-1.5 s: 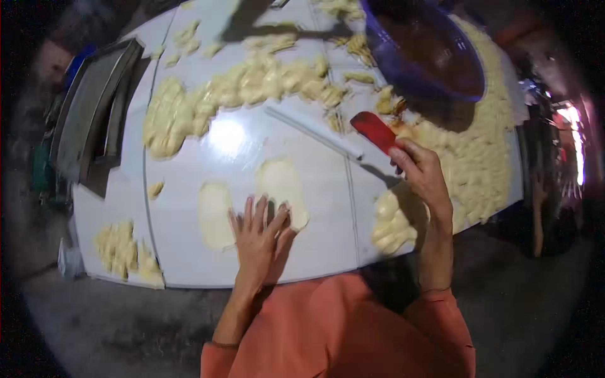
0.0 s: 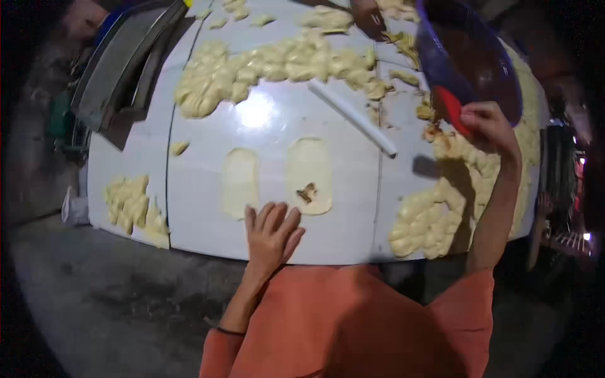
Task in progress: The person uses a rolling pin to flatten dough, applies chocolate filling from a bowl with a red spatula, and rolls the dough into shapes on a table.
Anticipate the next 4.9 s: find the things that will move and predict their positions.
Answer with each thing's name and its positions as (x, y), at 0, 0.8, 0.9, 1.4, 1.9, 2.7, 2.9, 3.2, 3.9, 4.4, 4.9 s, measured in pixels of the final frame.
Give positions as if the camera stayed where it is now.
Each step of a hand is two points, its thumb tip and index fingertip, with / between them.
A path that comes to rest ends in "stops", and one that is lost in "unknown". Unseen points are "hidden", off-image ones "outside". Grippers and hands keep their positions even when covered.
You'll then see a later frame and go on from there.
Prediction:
red spatula: (463, 125) (349, 188) (342, 191) (354, 195) (358, 190) (459, 87) (466, 90) (476, 97) (356, 163) (277, 192) (288, 211)
left hand: (301, 231)/(296, 212) (305, 201)/(306, 190) (306, 200)/(307, 189) (311, 204)/(310, 190) (303, 225)/(303, 211) (298, 233)/(296, 218) (300, 233)/(296, 219) (302, 232)/(299, 217) (259, 230)/(250, 213) (258, 234)/(250, 212) (269, 229)/(254, 189)
right hand: (461, 117)/(459, 120) (351, 196)/(355, 189) (347, 194)/(350, 187) (352, 203)/(357, 194) (357, 195)/(361, 188) (461, 92)/(463, 90) (467, 90)/(467, 96) (474, 92)/(476, 103) (355, 164)/(358, 159) (280, 201)/(284, 192) (285, 213)/(296, 206)

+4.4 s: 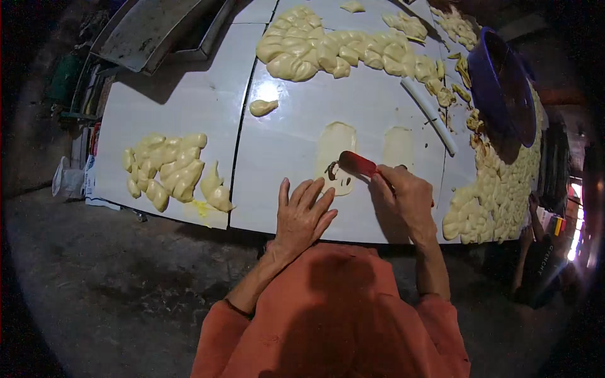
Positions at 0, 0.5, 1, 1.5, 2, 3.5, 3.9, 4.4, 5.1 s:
red spatula: (372, 171) (375, 190) (370, 175) (426, 158) (512, 126) (482, 182) (480, 179) (480, 179) (471, 173)
banana slice: hidden hidden hidden hidden (475, 133) (475, 133) hidden hidden (336, 176)
left hand: (334, 214)/(331, 191) (342, 210)/(336, 167) (333, 214)/(327, 173) (322, 219)/(322, 184) (315, 220)/(313, 189) (450, 93)/(454, 88) (459, 130)/(462, 124) (463, 127)/(461, 122) (327, 186)/(326, 174)
right hand: (376, 180)/(378, 172) (376, 192)/(379, 187) (376, 180)/(379, 174) (424, 161)/(419, 160) (513, 143)/(513, 138) (470, 189)/(470, 188) (468, 186)/(468, 185) (467, 187)/(467, 185) (465, 182)/(464, 178)

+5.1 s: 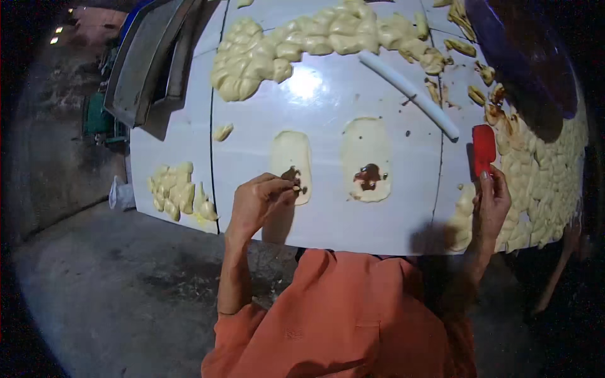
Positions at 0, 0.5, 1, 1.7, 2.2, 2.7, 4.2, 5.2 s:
left hand: (293, 194)/(292, 181) (290, 188)/(291, 178) (328, 193)/(334, 181) (336, 195)/(339, 181) (333, 196)/(330, 182) (322, 209)/(317, 195) (312, 211)/(308, 199) (357, 183)/(359, 172)
right hand: (484, 172)/(485, 166) (483, 173)/(486, 167) (489, 172)/(496, 170) (446, 70)/(448, 64) (420, 71)/(423, 66) (400, 65)/(409, 62) (451, 48)/(453, 43) (387, 174)/(388, 168)

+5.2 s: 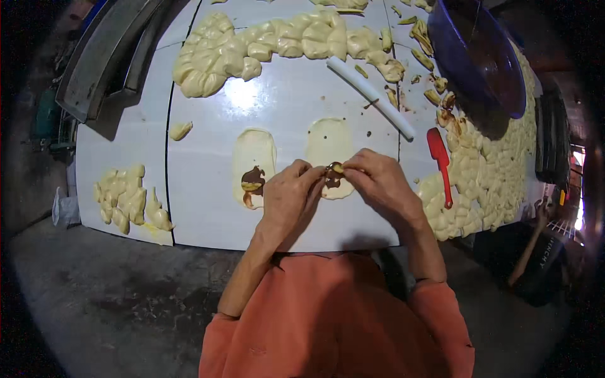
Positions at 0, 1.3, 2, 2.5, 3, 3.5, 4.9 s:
wide flattened dough piece: (330, 156) (330, 154) (330, 149) (330, 146) (330, 144) (330, 141) (332, 129)
left hand: (321, 182)/(323, 171) (319, 187)/(319, 179) (326, 178)/(322, 172) (316, 178)/(320, 167) (318, 170)/(322, 159) (317, 153)/(314, 134) (319, 140)/(322, 129)
right hand: (351, 172)/(350, 167) (354, 182)/(355, 176) (341, 178)/(344, 168) (344, 173)/(345, 158) (343, 169)/(346, 156) (344, 154)/(350, 130) (347, 138)/(344, 120)

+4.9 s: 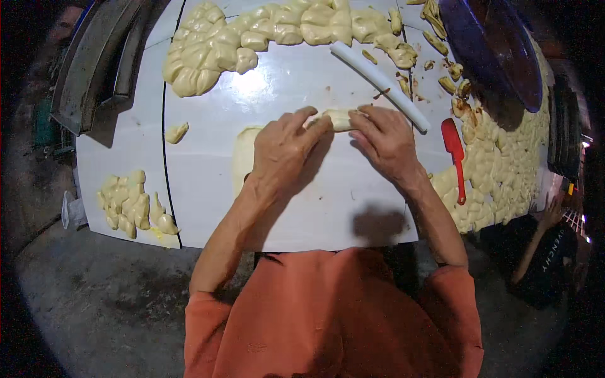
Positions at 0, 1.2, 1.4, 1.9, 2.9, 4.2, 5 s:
wide flattened dough piece: (339, 120) (342, 187) (361, 184) stops
narrow flattened dough piece: (244, 159) (244, 159) (244, 159) (247, 167) (248, 158) (253, 159) (250, 139)
left hand: (325, 135)/(327, 124) (321, 207)/(322, 195) (263, 215)/(260, 206) (243, 188)/(241, 180) (244, 177)/(240, 165) (259, 166)/(252, 126) (247, 153)/(249, 137)
right hand: (355, 131)/(352, 111) (352, 195)/(349, 177) (309, 211)/(307, 192) (286, 191)/(286, 182) (282, 169)/(285, 159) (269, 169)/(273, 131) (282, 157)/(278, 139)

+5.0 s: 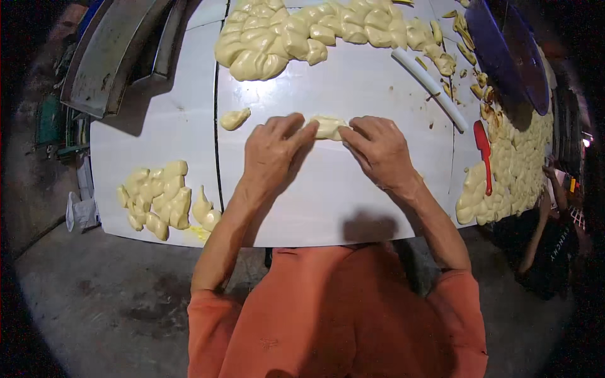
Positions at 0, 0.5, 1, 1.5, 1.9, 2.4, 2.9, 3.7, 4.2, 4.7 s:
wide flattened dough piece: (415, 177) (415, 177) (415, 177) (415, 177) (396, 182) (397, 180) (380, 154) (128, 73) (127, 71) hidden
narrow flattened dough piece: (328, 129) (328, 124) (323, 117) (398, 165) (394, 172) (393, 170) (378, 145) (132, 66) (131, 64) hidden
left hand: (312, 144)/(318, 128) (310, 134)/(316, 117) (313, 123)/(311, 111) (382, 175)/(381, 165) (386, 189)/(387, 173) (380, 181)/(381, 166) (351, 171)/(348, 159) (115, 92)/(111, 87) (121, 82)/(118, 83) (113, 188)/(99, 177)
right hand: (347, 150)/(346, 132) (345, 136)/(340, 119) (343, 123)/(338, 110) (417, 165)/(412, 156) (413, 182)/(411, 165) (412, 180)/(412, 164) (402, 150)/(396, 136) (141, 46)/(130, 42) (139, 43)/(129, 45) (226, 242)/(205, 220)

